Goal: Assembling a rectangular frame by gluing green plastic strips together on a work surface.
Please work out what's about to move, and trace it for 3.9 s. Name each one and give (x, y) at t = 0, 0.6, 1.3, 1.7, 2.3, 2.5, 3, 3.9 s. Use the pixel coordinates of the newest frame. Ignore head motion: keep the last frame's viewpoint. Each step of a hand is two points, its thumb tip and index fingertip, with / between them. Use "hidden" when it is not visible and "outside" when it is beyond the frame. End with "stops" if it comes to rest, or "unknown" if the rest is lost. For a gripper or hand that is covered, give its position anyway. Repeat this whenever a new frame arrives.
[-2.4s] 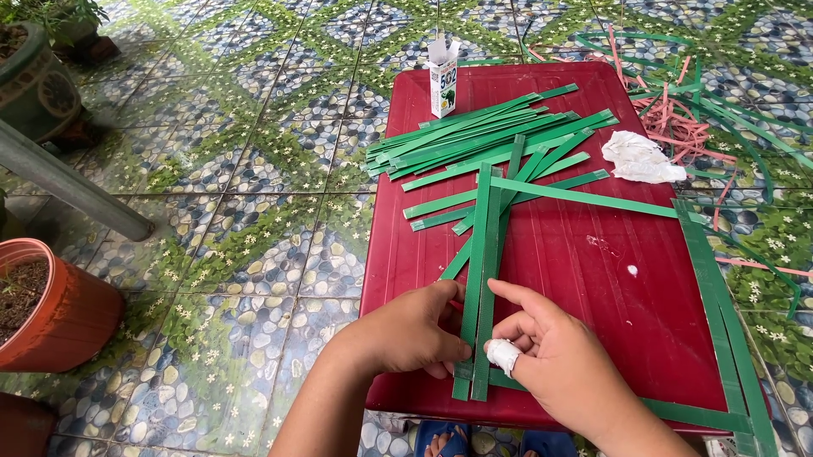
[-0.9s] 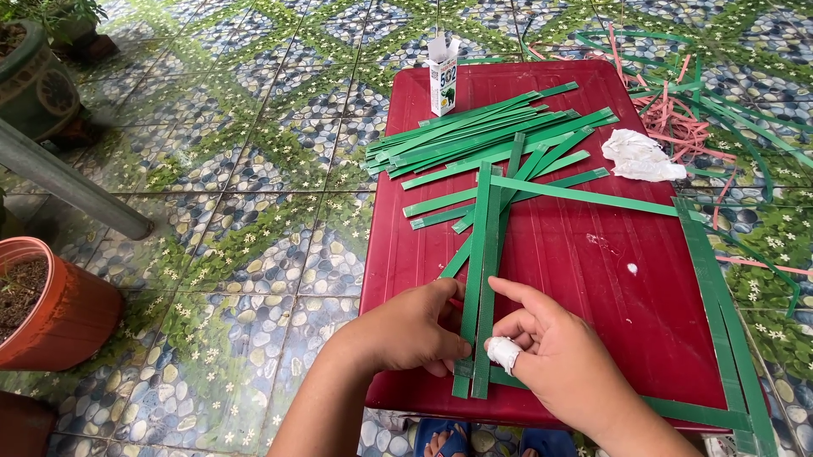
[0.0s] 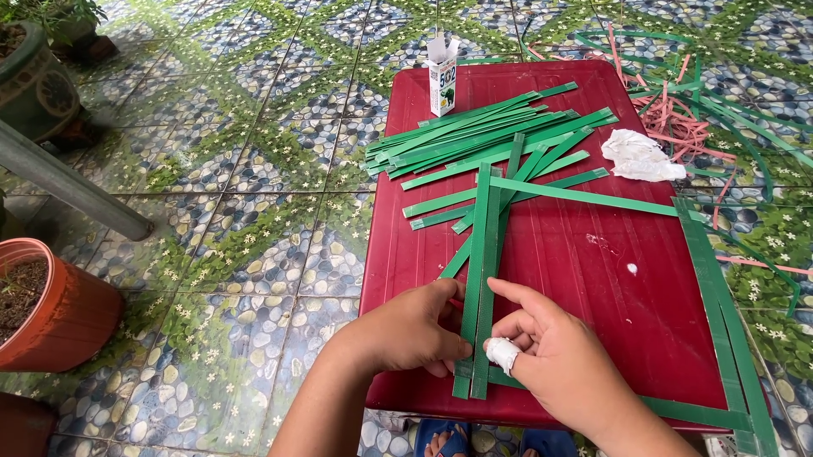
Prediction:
green plastic strip frame: (598, 296) (598, 296) (594, 297) (598, 293) (621, 302) stops
pair of green plastic strips: (507, 194) (507, 194) (507, 194) (507, 194) (507, 194) (507, 194) (503, 212) (504, 186)
left hand: (469, 351)/(472, 320) (470, 338)/(470, 320) (482, 356)/(471, 318) (485, 356)/(480, 310) (510, 361)/(493, 342) (465, 284)/(448, 261) (452, 291)/(445, 277) (451, 265)/(442, 250)
right hand: (489, 353)/(488, 282) (490, 357)/(489, 283) (487, 348)/(490, 281) (523, 316)/(524, 261) (530, 324)/(527, 272) (527, 322)/(526, 268) (525, 330)/(520, 278) (518, 330)/(515, 280)

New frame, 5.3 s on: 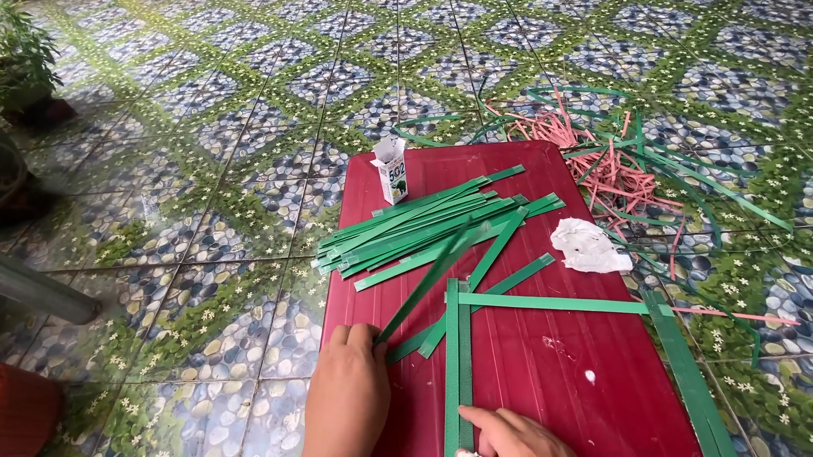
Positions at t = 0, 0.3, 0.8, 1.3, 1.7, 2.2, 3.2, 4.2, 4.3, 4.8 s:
pair of green plastic strips: (429, 282) (422, 277) outside outside outside outside outside stops
single green plastic strip: (438, 270) (470, 280) (594, 448) (593, 447) outside outside outside outside outside outside
left hand: (377, 346)/(377, 344) (388, 353)/(382, 367) (446, 439)/(437, 450) (462, 436)/outside (455, 442)/outside (423, 438)/(391, 453) outside outside outside/(400, 456) outside
right hand: outside/(459, 410) (465, 452)/(465, 401) (555, 399)/(539, 395) (585, 382)/(567, 395) outside/(558, 433) outside outside outside outside outside

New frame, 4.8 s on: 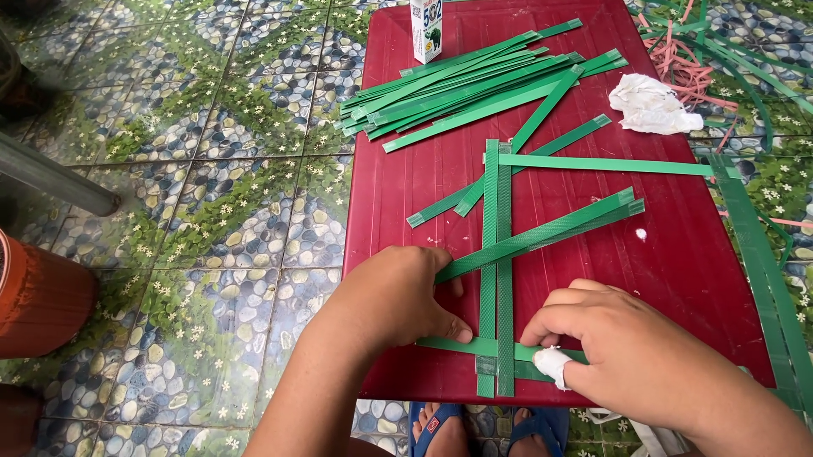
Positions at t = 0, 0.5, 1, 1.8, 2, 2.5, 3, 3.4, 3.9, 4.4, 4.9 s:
pair of green plastic strips: (531, 239) (529, 245) (540, 255) (546, 266) (552, 271) (553, 274) (551, 253) (552, 263) (551, 263) (546, 233) (524, 214)
single green plastic strip: (582, 358) (583, 358) (582, 358) (597, 345) (600, 348) (607, 344) (632, 343) (633, 345) (676, 338) (658, 338) (608, 321)
left hand: (466, 346)/(443, 301) (474, 335)/(430, 309) (482, 342)/(443, 319) (466, 342)/(443, 323) (469, 342)/(443, 325) (476, 333)/(452, 329) (495, 321)/(448, 319) (502, 347)/(454, 320) (499, 348)/(455, 324) (489, 295)/(449, 311) (473, 276)/(456, 308)
right hand: (557, 364)/(526, 357) (562, 365)/(528, 353) (567, 368)/(530, 352) (585, 355)/(556, 340) (586, 360)/(562, 345) (580, 347)/(561, 345) (609, 341)/(576, 347) (590, 350)/(556, 345) (638, 334)/(637, 344) (589, 331)/(613, 346) (559, 334)/(570, 341)

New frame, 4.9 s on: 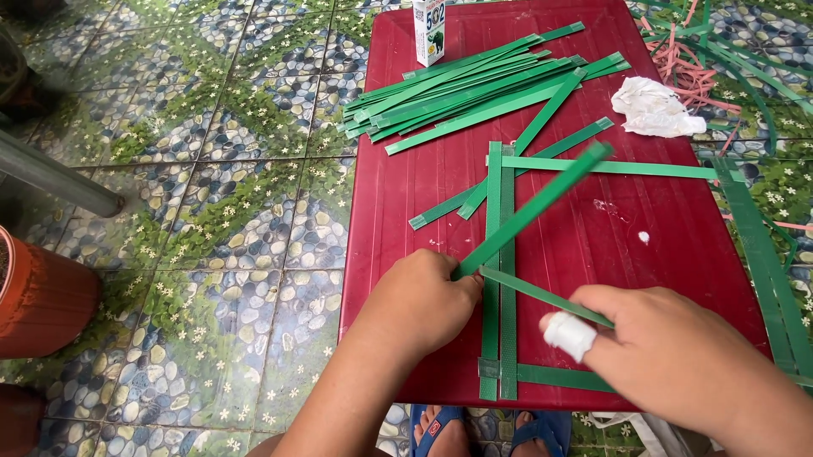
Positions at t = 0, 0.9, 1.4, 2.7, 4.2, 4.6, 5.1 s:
green plastic strip frame: (628, 273) (628, 273) (624, 272) (618, 258) (619, 262) (617, 261) (626, 275)
pair of green plastic strips: (526, 216) (515, 199) (520, 194) (508, 184) (512, 192) (509, 193) (510, 200)
single green plastic strip: (610, 324) (608, 354) (656, 290) (679, 280) (674, 292) (643, 295) (620, 303)
left hand: (475, 278)/(457, 310) (491, 271)/(464, 294) (512, 298)/(471, 291) (506, 281)/(483, 284) (507, 288)/(478, 284) (502, 284)/(478, 278) (499, 287)/(471, 289)
right hand: (561, 336)/(572, 344) (580, 406)/(560, 378) (645, 270)/(587, 289) (733, 243)/(694, 250) (636, 285)/(597, 284) (602, 336)/(548, 317) (597, 322)/(573, 288)

